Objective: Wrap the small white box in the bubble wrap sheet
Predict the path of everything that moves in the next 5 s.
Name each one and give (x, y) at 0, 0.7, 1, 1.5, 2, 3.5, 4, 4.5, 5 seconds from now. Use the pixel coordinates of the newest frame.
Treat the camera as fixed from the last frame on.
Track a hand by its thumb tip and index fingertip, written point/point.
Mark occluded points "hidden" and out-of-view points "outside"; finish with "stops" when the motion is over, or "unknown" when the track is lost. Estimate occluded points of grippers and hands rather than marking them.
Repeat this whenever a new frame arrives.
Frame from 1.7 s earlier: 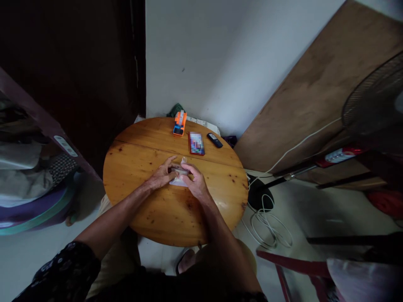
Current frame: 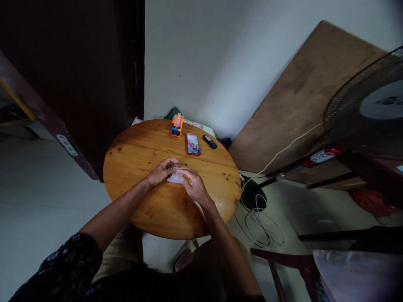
right hand: (183, 178)/(175, 173) (182, 182)/(173, 175) (184, 181)/(176, 173) (181, 186)/(173, 176) (191, 182)/(185, 176) (180, 176)/(173, 174) (180, 176)/(174, 175) (187, 185)/(180, 179) (181, 182)/(175, 173)

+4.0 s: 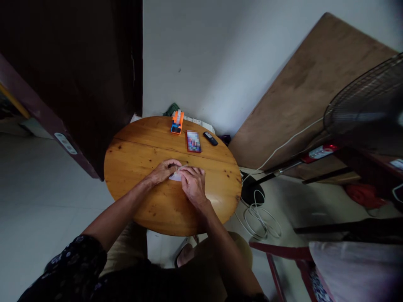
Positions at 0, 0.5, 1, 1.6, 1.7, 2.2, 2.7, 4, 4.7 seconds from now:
left hand: (180, 169)/(180, 167) (180, 169)/(181, 168) (180, 169)/(180, 167) (179, 169)/(181, 168) (180, 169)/(181, 167) (177, 167)/(177, 163) (178, 167)/(178, 163) (176, 168)/(176, 157) (178, 168)/(177, 155)
right hand: (182, 174)/(176, 173) (189, 183)/(182, 177) (183, 180)/(177, 171) (189, 187)/(184, 179) (189, 187)/(184, 179) (190, 186)/(185, 179) (188, 178)/(185, 170) (181, 159)/(178, 159) (181, 159)/(178, 159)

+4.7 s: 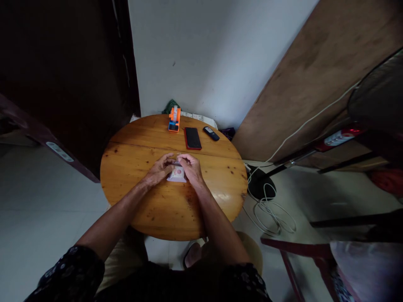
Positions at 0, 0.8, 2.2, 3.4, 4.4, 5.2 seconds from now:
left hand: (176, 167)/(174, 154) (176, 166)/(176, 158) (176, 166)/(175, 166) (175, 166)/(175, 166) (175, 166)/(176, 161) (176, 166)/(176, 166)
right hand: (178, 158)/(176, 159) (179, 164)/(177, 165) (178, 169)/(175, 173) (177, 168)/(175, 172) (181, 161)/(179, 163) (178, 167)/(176, 171)

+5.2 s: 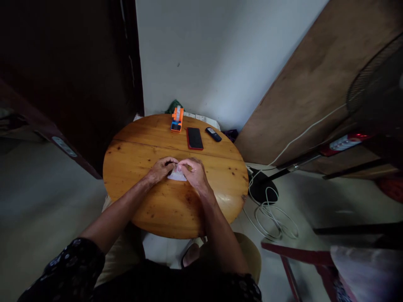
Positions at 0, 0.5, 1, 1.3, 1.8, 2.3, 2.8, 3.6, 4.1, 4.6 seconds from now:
left hand: (177, 165)/(178, 165) (176, 164)/(177, 164) (176, 164)/(177, 165) (176, 165)/(177, 165) (176, 164)/(177, 164) (177, 164)/(177, 164) (177, 164)/(177, 164) (177, 164)/(177, 164) (178, 164)/(176, 164) (171, 160)/(171, 158)
right hand: (179, 165)/(178, 169) (180, 168)/(177, 170) (180, 169)/(175, 168) (179, 169)/(174, 168) (179, 169)/(176, 172) (181, 169)/(177, 171) (181, 173)/(179, 164) (180, 169)/(177, 172) (181, 169)/(179, 172) (190, 166)/(188, 166)

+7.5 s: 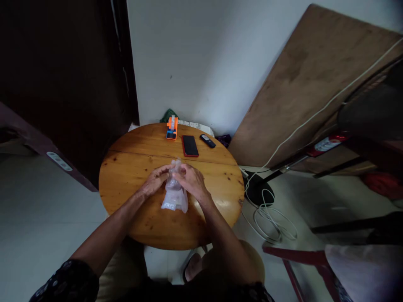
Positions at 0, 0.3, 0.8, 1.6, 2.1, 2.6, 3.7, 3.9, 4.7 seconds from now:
bubble wrap sheet: (175, 188) (178, 176) (176, 179) (176, 175) (175, 172) (175, 173) (172, 177) (172, 178) (168, 180)
left hand: (174, 176)/(176, 167) (169, 168)/(169, 160) (172, 176)/(168, 174) (154, 163)/(157, 158) (165, 157)/(166, 160) (176, 171)/(173, 173) (164, 199)/(165, 204) (167, 198)/(167, 202) (176, 207)/(174, 195)
right hand: (173, 173)/(177, 171) (196, 164)/(196, 171) (187, 169)/(190, 165) (194, 172)/(196, 162) (194, 172)/(195, 163) (194, 172)/(196, 162) (192, 172)/(193, 162) (192, 171)/(194, 161) (177, 187)/(170, 176)

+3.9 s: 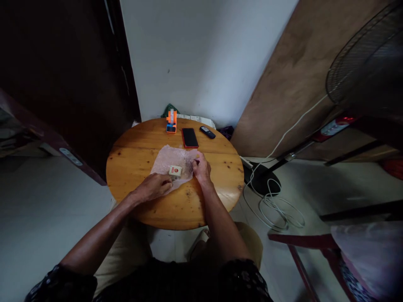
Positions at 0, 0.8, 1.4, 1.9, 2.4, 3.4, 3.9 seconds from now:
small white box: (175, 172) (174, 172) (212, 166) stops
left hand: (169, 185)/(170, 190) (179, 194)/(177, 184) (181, 199)/(188, 181) (182, 196)/(185, 183) (179, 190)/(185, 176) (189, 191)/(190, 171) (191, 195)/(191, 177)
right hand: (192, 161)/(194, 152) (178, 176)/(172, 166) (217, 171)/(216, 162) (178, 172)/(173, 170) (189, 184)/(185, 172) (192, 175)/(186, 166) (208, 169)/(213, 159)

